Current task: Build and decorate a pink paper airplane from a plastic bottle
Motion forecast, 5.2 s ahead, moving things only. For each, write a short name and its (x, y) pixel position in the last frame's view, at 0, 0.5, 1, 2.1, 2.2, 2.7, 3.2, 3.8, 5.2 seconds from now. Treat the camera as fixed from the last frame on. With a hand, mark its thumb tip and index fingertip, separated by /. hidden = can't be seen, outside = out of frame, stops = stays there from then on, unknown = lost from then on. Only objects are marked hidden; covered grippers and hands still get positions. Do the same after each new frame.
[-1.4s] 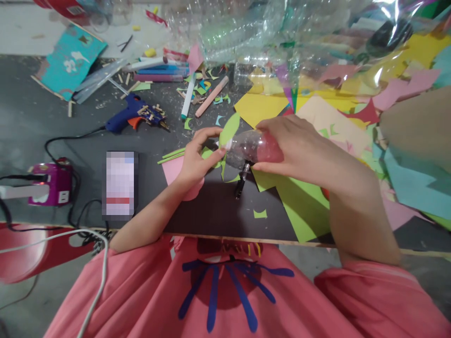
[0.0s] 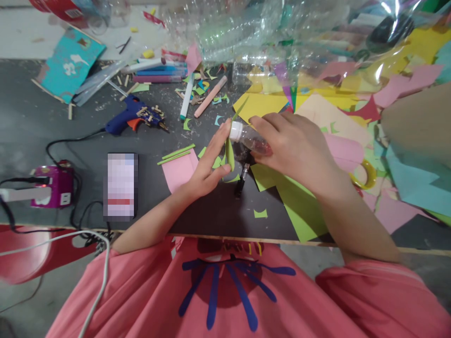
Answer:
plastic bottle wrapped in pink paper: (265, 147) (260, 151) (272, 163) (275, 175) (277, 174) (303, 100) (251, 124) (251, 124) (255, 127)
black pen: (244, 175) (244, 175) (244, 175) hidden hidden hidden (220, 164) (230, 152) (219, 151)
left hand: (230, 173)/(233, 127) (226, 166)/(231, 121) (224, 166)/(219, 117) (190, 145)/(209, 104) (186, 140)/(205, 103) (246, 185)/(246, 176) (224, 149)/(231, 145) (237, 161)/(235, 140) (247, 186)/(233, 128)
right hand: (255, 146)/(247, 127) (250, 150)/(246, 128) (243, 157)/(242, 136) (232, 178)/(222, 167) (236, 177)/(226, 163) (281, 146)/(250, 143) (256, 166)/(228, 170) (245, 129)/(251, 114) (270, 115)/(233, 133)

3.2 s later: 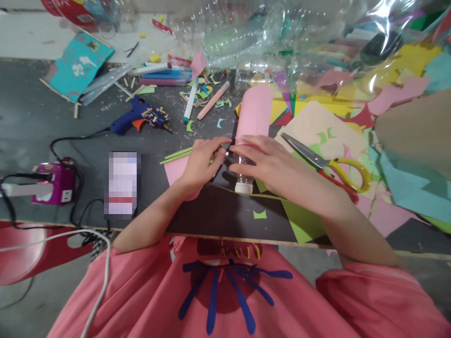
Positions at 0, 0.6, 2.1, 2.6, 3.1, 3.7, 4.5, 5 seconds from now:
plastic bottle wrapped in pink paper: (252, 127) (252, 127) (257, 130) (266, 138) (267, 140) (250, 126) (247, 130) (244, 123)
green paper strip with rounded ends: (209, 155) (209, 155) (209, 155) (209, 155) (209, 155) (211, 162) (213, 169) (209, 131)
black pen: (221, 164) (232, 153) (222, 151) (222, 151) (222, 151) (222, 151) (222, 151) (230, 165)
left hand: (225, 150)/(232, 147) (238, 162)/(237, 142) (248, 185)/(235, 130) (251, 197)/(247, 138) (250, 198)/(242, 141) (244, 173)/(233, 133) (211, 175)/(210, 167) (204, 131)/(197, 133)
right hand: (256, 167)/(229, 171) (247, 132)/(252, 118) (270, 118)/(234, 135) (276, 104)/(282, 95) (280, 103)/(271, 105) (253, 121)/(255, 115) (253, 127)/(258, 108) (253, 128)/(255, 118)

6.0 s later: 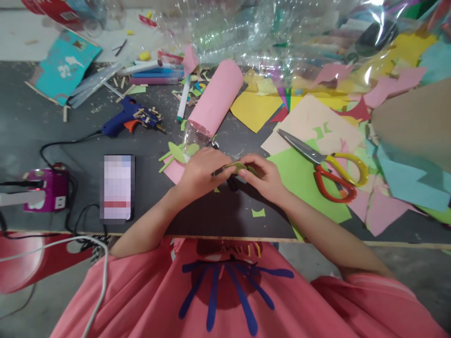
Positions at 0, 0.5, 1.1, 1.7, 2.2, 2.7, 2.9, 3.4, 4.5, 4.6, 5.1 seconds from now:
left hand: (234, 167)/(231, 171) (230, 154)/(226, 152) (230, 160)/(233, 157) (234, 165)/(236, 162) (234, 162)/(235, 161) (234, 166)/(237, 166) (234, 165)/(235, 167) (237, 162)/(228, 164) (236, 161)/(229, 170) stops
right hand: (238, 172)/(235, 168) (235, 172)/(238, 148) (234, 172)/(236, 154) (235, 174)/(236, 160) (238, 170)/(238, 160) (235, 168)/(239, 164) (235, 168)/(240, 165) (232, 172)/(243, 169) (236, 164)/(245, 170) stops

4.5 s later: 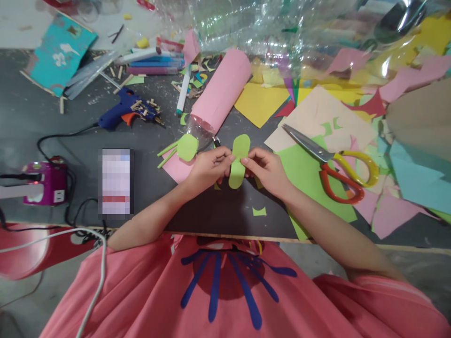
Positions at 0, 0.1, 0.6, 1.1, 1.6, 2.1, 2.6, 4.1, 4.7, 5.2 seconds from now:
green paper strip with rounded ends: (239, 161) (240, 160) (239, 158) (237, 153) (236, 161) (235, 165) (239, 156) (234, 163) (241, 156) (247, 153)
left hand: (237, 158)/(230, 166) (238, 158)/(230, 166) (239, 160)/(228, 169) (239, 155)/(227, 165) (237, 161)/(231, 159) (235, 161)/(241, 164) (234, 155)/(221, 148) (237, 160)/(233, 161) (246, 168)/(231, 157) (239, 168)/(241, 153)
right hand: (237, 161)/(246, 167) (237, 160)/(247, 168) (238, 159)/(246, 166) (248, 152)/(245, 165) (238, 169)/(239, 168) (241, 164)/(244, 161) (247, 152)/(251, 155) (246, 160)/(245, 156) (239, 170)/(239, 153) (244, 160)/(245, 160)

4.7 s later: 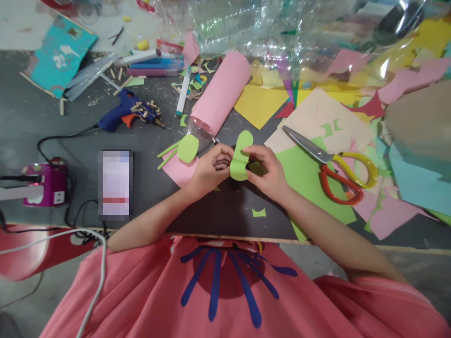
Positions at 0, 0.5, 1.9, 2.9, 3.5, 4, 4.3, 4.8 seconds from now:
green paper strip with rounded ends: (241, 158) (246, 155) (236, 165) stops
left hand: (246, 169)/(230, 158) (239, 170)/(241, 155) (246, 165)/(236, 170) (246, 168)/(233, 173) (245, 172)/(238, 178) (245, 174)/(234, 180) (244, 172)/(232, 179) (249, 169)/(230, 178)
right hand: (239, 172)/(239, 155) (243, 162)/(245, 161) (245, 158)/(250, 151) (247, 153)/(254, 164) (248, 155)/(254, 165) (249, 154)/(255, 165) (249, 154)/(254, 166) (240, 165)/(244, 172)

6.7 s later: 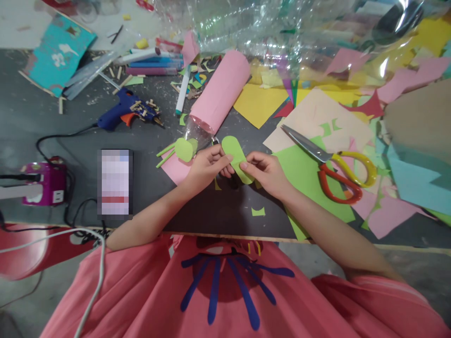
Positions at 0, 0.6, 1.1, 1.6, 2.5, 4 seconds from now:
left hand: (239, 158)/(229, 163) (229, 151)/(221, 150) (238, 162)/(235, 163) (235, 166)/(241, 166) (241, 164)/(235, 161) (235, 161)/(233, 159)

